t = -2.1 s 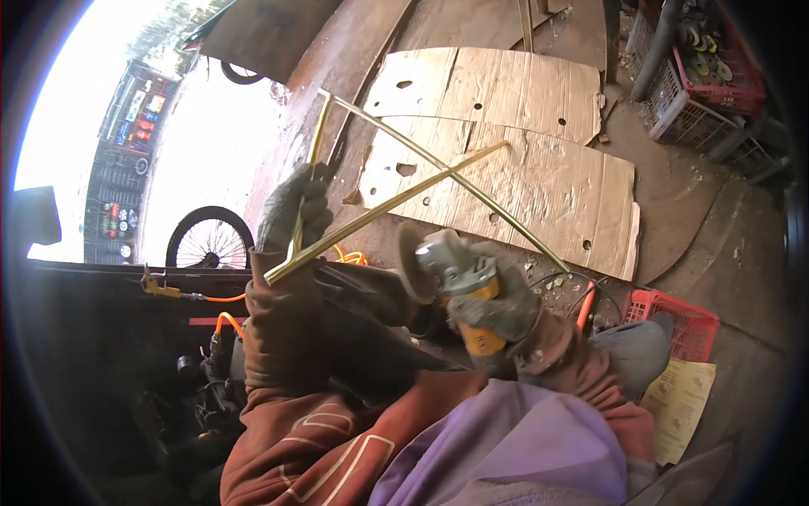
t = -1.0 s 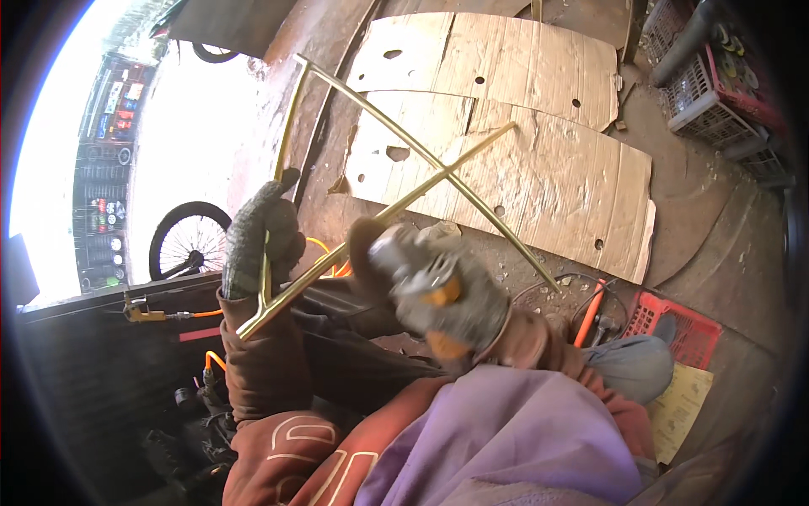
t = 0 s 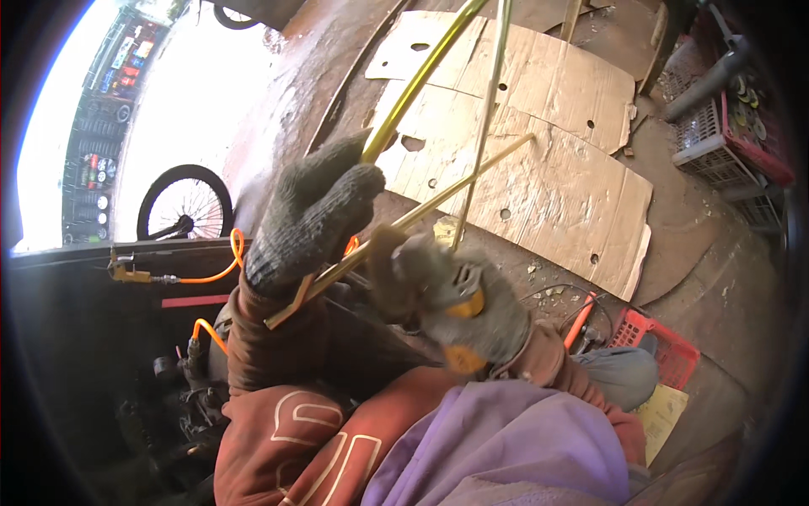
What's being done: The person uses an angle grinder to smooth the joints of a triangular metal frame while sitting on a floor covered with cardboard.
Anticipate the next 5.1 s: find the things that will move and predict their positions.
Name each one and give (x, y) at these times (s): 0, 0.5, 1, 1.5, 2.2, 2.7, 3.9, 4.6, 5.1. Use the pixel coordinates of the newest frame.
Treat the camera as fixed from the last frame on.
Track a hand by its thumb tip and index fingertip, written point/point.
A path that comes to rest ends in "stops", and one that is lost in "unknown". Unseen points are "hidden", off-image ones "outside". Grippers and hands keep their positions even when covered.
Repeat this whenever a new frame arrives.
gold triangular metal tube frame: (415, 215) (443, 198) (448, 192) (416, 201) (432, 169) (385, 192) (438, 196) (436, 174) (551, 185)
orange and grey angle grinder: (449, 304) (460, 286) (465, 277) (469, 270) (453, 257) (420, 287) (490, 285) (507, 301) (481, 294)
left hand: (376, 169)/(383, 146) (377, 180)/(378, 155) (359, 163)/(363, 146) (311, 149)/(329, 143) (294, 146)/(322, 146) (302, 136)/(325, 137) (418, 146)/(412, 120) (289, 224)/(284, 210) (349, 217)/(349, 186)
right hand: (427, 303)/(430, 260) (441, 297)/(453, 256) (440, 283)/(460, 246) (458, 257)/(467, 223) (436, 263)/(451, 214) (408, 314)/(414, 244) (472, 261)/(487, 243) (501, 278)/(507, 262) (467, 282)/(484, 233)

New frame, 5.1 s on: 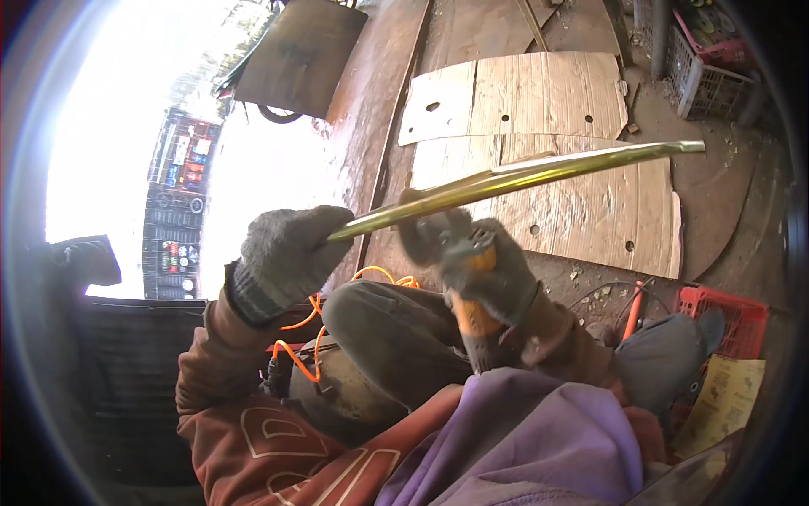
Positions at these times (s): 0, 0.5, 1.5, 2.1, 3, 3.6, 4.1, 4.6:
gold triangular metal tube frame: (487, 183) (510, 137) (490, 137) (474, 147) (478, 136) (433, 178) (436, 166) (425, 171)
orange and grey angle grinder: (468, 285) (488, 266) (494, 238) (475, 251) (497, 287) (623, 285) (451, 279) (475, 250)
left hand: (347, 237)/(347, 221) (347, 224)/(340, 214) (337, 217)/(331, 222) (337, 212)/(328, 221) (321, 123)/(313, 141) (245, 112)/(283, 93) (269, 174)/(295, 149) (261, 189)/(282, 165)
right hand: (450, 275)/(460, 237) (479, 246)/(484, 222) (482, 217)/(493, 207) (464, 238)/(475, 217) (500, 256)/(492, 253) (661, 252)/(637, 243) (450, 249)/(437, 239) (485, 207)/(474, 205)

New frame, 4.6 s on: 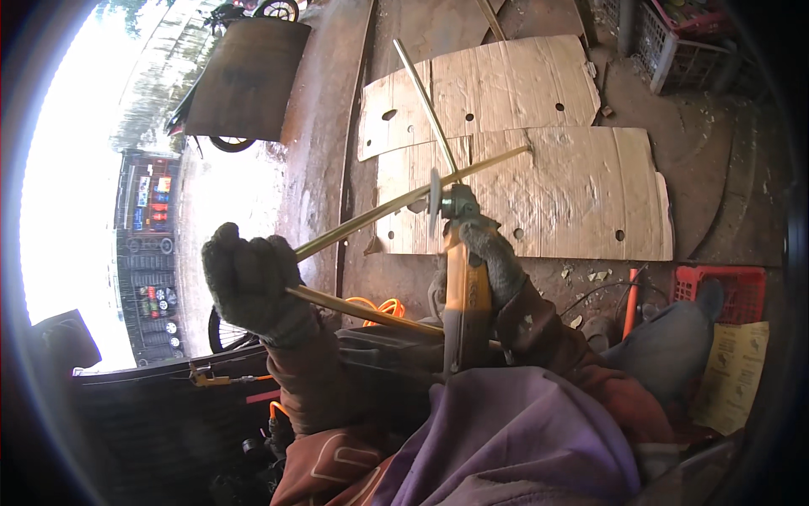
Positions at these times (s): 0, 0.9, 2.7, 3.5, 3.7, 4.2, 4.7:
gold triangular metal tube frame: (398, 204) (413, 195) (349, 207) (385, 189) (408, 177) (431, 182) (419, 183)
orange and grey angle grinder: (465, 278) (451, 287) (429, 299) (465, 264) (417, 280) (444, 279) (461, 267)
left hand: (214, 258)/(231, 226) (235, 247)/(224, 220) (215, 209)/(237, 176) (227, 206)/(272, 203) (217, 200)/(265, 200) (236, 232)/(272, 240) (230, 225)/(267, 243)
right hand: (470, 230)/(456, 227) (465, 248)/(447, 245) (417, 267)/(411, 266) (447, 215)/(446, 217) (404, 251)/(401, 241) (448, 236)/(438, 228) (456, 237)/(466, 222)

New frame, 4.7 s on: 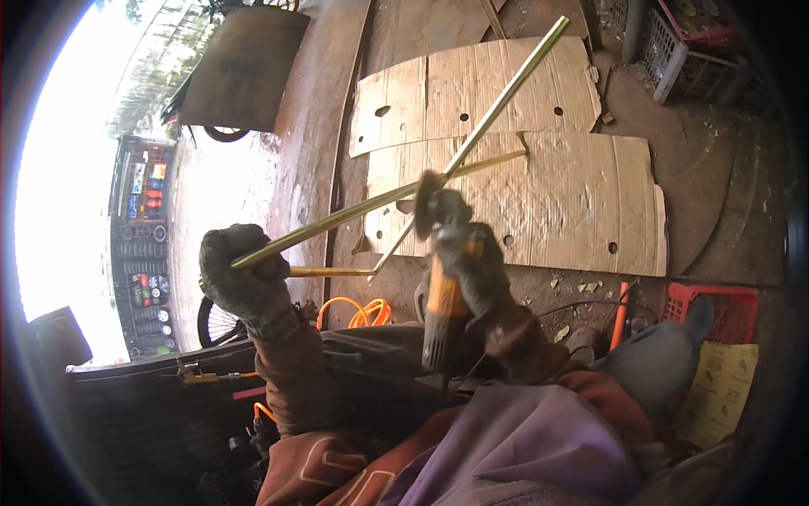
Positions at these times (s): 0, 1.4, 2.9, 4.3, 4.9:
gold triangular metal tube frame: (402, 194) (392, 209) (424, 201) (376, 232) (397, 215)
orange and grey angle grinder: (445, 278) (411, 305) (475, 283) (445, 307) (434, 315)
left hand: (208, 237)/(245, 255) (260, 251)/(265, 215) (262, 262)/(276, 248) (231, 258)/(257, 217) (228, 252)/(258, 236)
right hand: (440, 249)/(452, 232) (396, 300)/(386, 282) (470, 252)/(471, 246) (434, 284)/(432, 274) (409, 310)/(416, 278)

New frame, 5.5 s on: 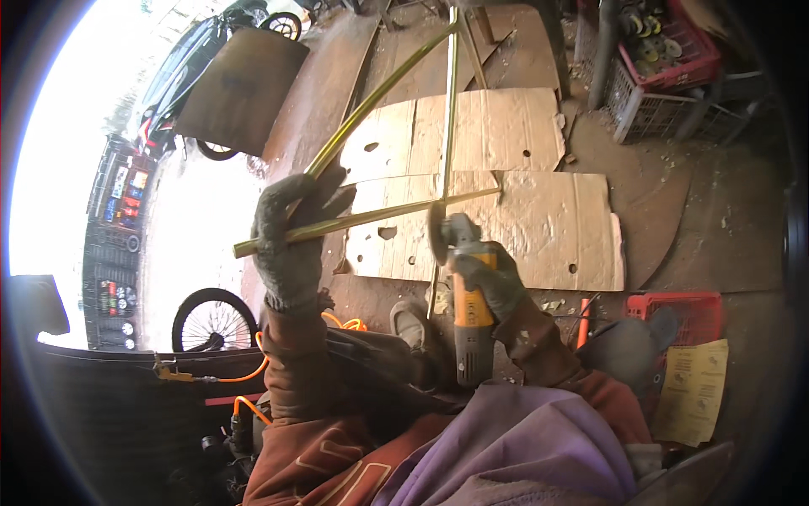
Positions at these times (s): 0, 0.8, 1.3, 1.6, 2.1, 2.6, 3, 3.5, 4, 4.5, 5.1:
gold triangular metal tube frame: (392, 211) (473, 288) (464, 287) (457, 294) (452, 225) (430, 204) (420, 162) (404, 186) (340, 213) (317, 219) (339, 214)
orange and grey angle grinder: (470, 291) (606, 270) (612, 276) (607, 272) (602, 255) (593, 256) (595, 268) (521, 293) (418, 276) (436, 255) (441, 253)
left hand: (273, 201)/(305, 182) (391, 119)/(409, 128) (477, 215)/(485, 217) (490, 217)/(501, 230) (345, 84)/(368, 99) (358, 65)/(388, 86) (228, 69)/(295, 56) (233, 127)/(238, 140) (149, 203)/(160, 207) (187, 202)/(185, 191) (215, 195)/(207, 198)
right hand: (458, 259)/(462, 250) (629, 220)/(603, 228) (648, 221)/(627, 223) (643, 212)/(624, 217) (642, 208)/(625, 202) (629, 212)/(611, 209) (625, 218)/(608, 220) (519, 258)/(514, 263) (413, 258)/(424, 250) (432, 240)/(440, 237) (438, 233)/(443, 233)

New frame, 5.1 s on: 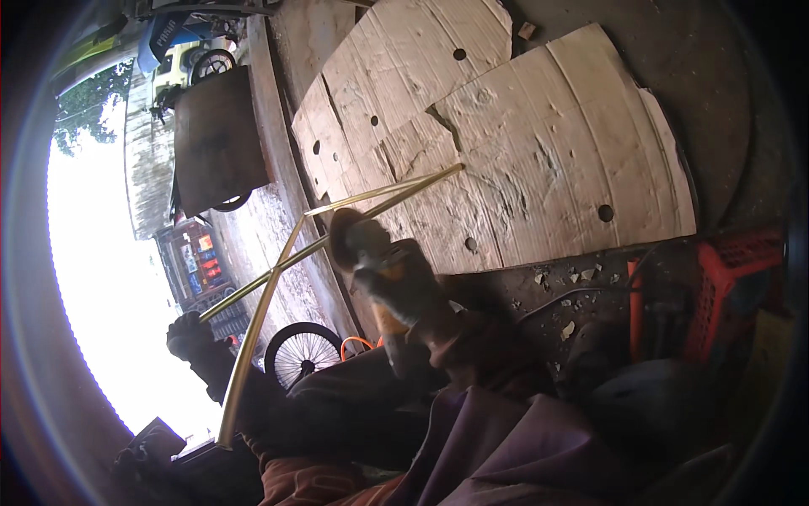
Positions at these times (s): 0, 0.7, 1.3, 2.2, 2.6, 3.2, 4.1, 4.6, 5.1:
gold triangular metal tube frame: (310, 249) (327, 233) (320, 222) (324, 220) (327, 225) (337, 216) (335, 227) (328, 231) (317, 249)
orange and grey angle grinder: (382, 288) (453, 259) (409, 276) (400, 282) (424, 282) (445, 266) (445, 268) (414, 275) (383, 300)
left hand: (198, 324)/(197, 326) (180, 312)/(182, 313) (176, 299)/(175, 298) (164, 293)/(163, 301) (158, 310)/(162, 313) (152, 302)/(158, 307) (180, 313)/(180, 317) (189, 312)/(186, 317) (181, 335)/(181, 332)
right hand: (361, 274)/(383, 253) (441, 221)/(442, 233) (388, 255)/(396, 249) (374, 262)/(383, 259) (400, 253)/(410, 257) (432, 230)/(448, 227) (424, 237)/(437, 237) (392, 258)/(405, 243) (358, 288)/(377, 268)

